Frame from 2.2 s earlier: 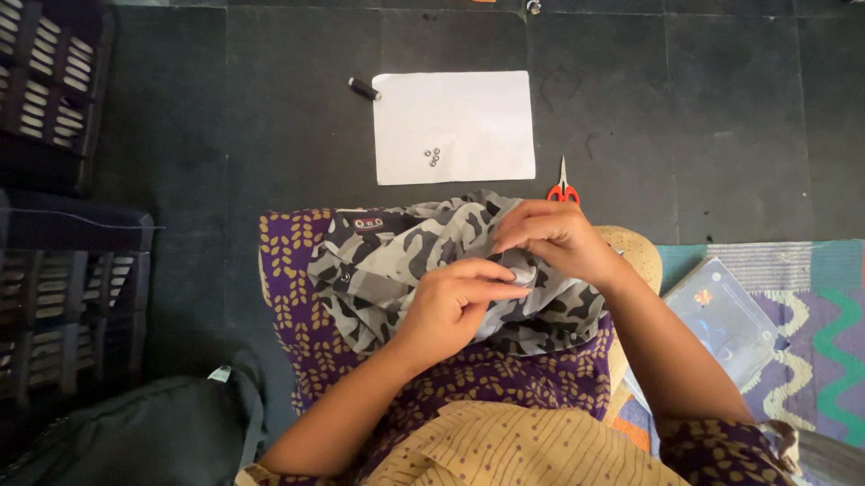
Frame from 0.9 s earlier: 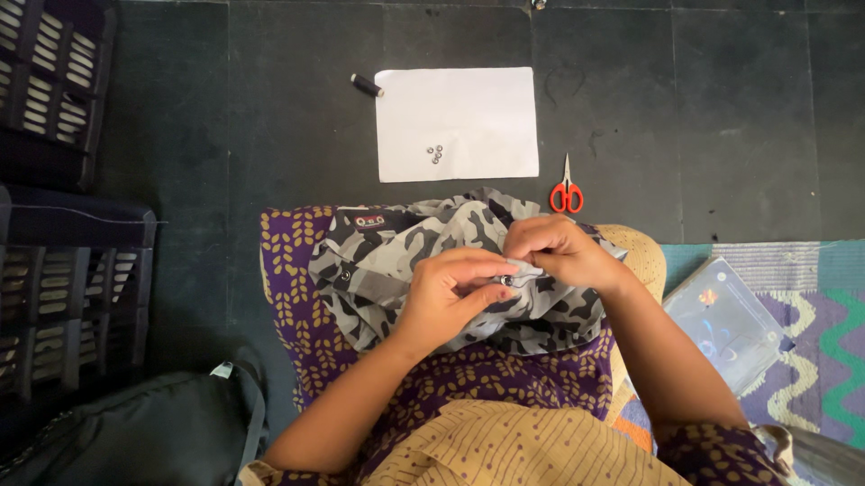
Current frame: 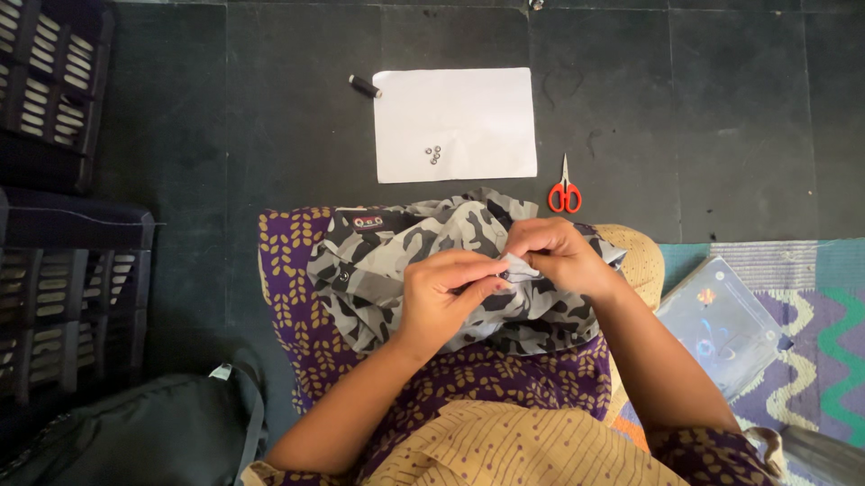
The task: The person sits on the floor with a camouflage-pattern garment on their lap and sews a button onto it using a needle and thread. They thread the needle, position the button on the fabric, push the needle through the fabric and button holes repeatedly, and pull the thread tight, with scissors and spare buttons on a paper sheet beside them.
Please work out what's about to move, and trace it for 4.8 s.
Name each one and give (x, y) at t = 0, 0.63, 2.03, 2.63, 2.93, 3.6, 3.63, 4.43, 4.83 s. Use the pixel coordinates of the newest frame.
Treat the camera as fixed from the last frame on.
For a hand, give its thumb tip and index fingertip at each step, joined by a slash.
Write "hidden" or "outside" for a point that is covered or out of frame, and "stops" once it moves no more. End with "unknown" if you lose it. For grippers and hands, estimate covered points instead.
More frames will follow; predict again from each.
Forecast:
grey camouflage garment: (457, 270) (457, 270) (455, 267) (474, 273) (485, 272) (481, 274) (481, 274) (472, 274) (470, 275)
sewing needle with black thread: hidden hidden hidden hidden hidden (500, 258) (500, 258) (591, 257) (605, 220)
left hand: (498, 280)/(504, 263) (502, 280)/(507, 262) (491, 269)/(494, 249) (488, 251)/(484, 233) (482, 243)/(482, 225) (483, 250)/(484, 229) (483, 250)/(483, 229) (503, 256)/(503, 237) (503, 259)/(504, 241)
right hand: (523, 262)/(509, 265) (526, 264)/(511, 267) (502, 279)/(514, 265) (533, 290)/(545, 295) (565, 313)/(557, 304) (511, 269)/(508, 262) (512, 269)/(508, 262) (597, 260)/(599, 256) (612, 222)/(603, 215)

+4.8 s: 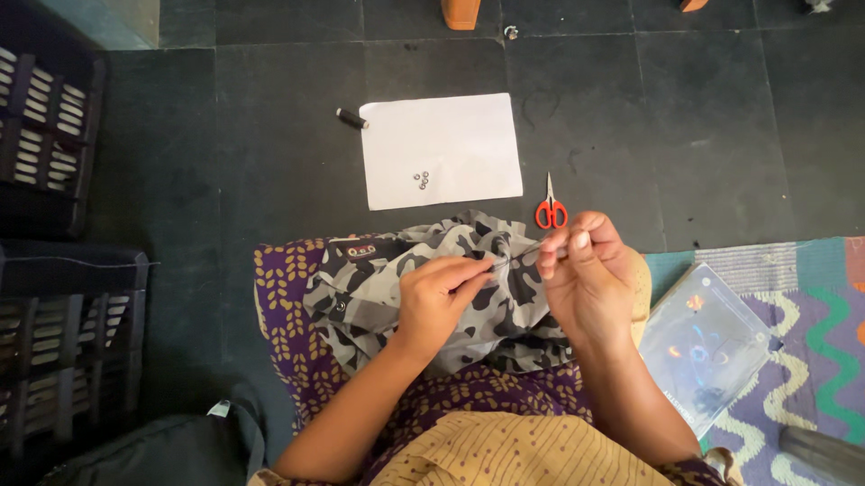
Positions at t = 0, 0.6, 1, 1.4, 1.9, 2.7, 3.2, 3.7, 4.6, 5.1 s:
sewing needle with black thread: (578, 232) (603, 209) (683, 178) hidden hidden hidden hidden hidden (487, 185) (327, 155)
left hand: (488, 275)/(487, 258) (480, 276)/(481, 258) (481, 271)/(480, 253) (479, 271)/(476, 254) (476, 271)/(473, 256) (467, 264)/(464, 252) (462, 271)/(460, 257) (466, 295)/(472, 265) (487, 201)/(498, 181) (352, 175)/(371, 179)
right hand: (585, 233)/(577, 228) (599, 214)/(592, 214) (674, 184)/(666, 187) (844, 153)/(790, 176) (859, 116)/(834, 122) (853, 99)/(834, 100) (847, 81)/(830, 80) (822, 50)/(807, 45) (479, 193)/(485, 178) (541, 179)/(550, 174)

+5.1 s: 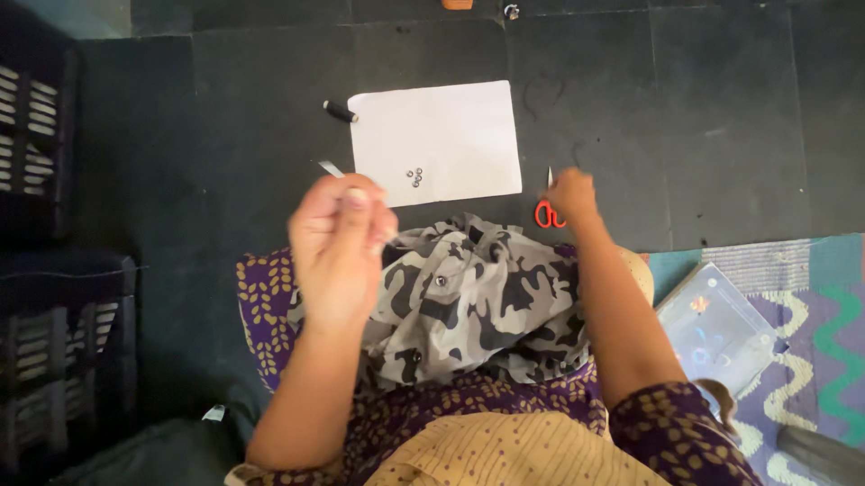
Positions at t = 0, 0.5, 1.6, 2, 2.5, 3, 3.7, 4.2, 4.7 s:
sewing needle with black thread: (333, 171) (8, 167) outside outside outside outside (406, 197) (434, 210) (343, 126)
orange-handled scissors: (550, 204) (549, 192) (428, 300) (440, 301) (419, 301) (414, 298) (522, 221) (493, 244) (493, 244)
left hand: (358, 192)/(376, 195) (89, 196)/(118, 204) outside outside outside outside (403, 206)/(418, 211) (430, 219)/(438, 223) (355, 163)/(373, 169)
right hand: (544, 185)/(554, 179) (547, 211)/(572, 193) (476, 294)/(481, 253) (497, 289)/(497, 244) (462, 291)/(474, 264) (461, 283)/(465, 259) (525, 224)/(540, 213) (455, 213)/(447, 204) (432, 255)/(420, 254)

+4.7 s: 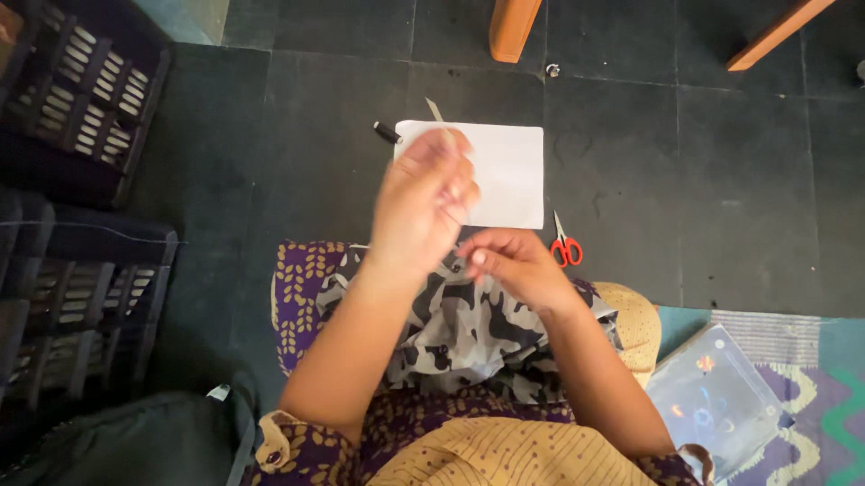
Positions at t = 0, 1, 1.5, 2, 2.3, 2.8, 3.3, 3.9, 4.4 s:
sewing needle with black thread: (437, 115) (490, 220) (479, 194) (473, 180) (473, 179) (485, 208) (499, 238) (508, 254) (509, 255)
left hand: (442, 148)/(454, 157) (481, 231)/(492, 235) (473, 205)/(483, 208) (464, 191)/(475, 191) (459, 189)/(471, 187) (500, 258)/(506, 254) (489, 233)/(496, 231) (492, 254)/(504, 254) (491, 256)/(504, 256)
right hand: (479, 254)/(467, 251) (511, 242)/(503, 243) (516, 250)/(509, 254) (522, 267)/(516, 266) (524, 270)/(519, 272) (561, 224)/(556, 220) (521, 269)/(521, 260) (519, 280)/(530, 275) (528, 274)/(530, 267)

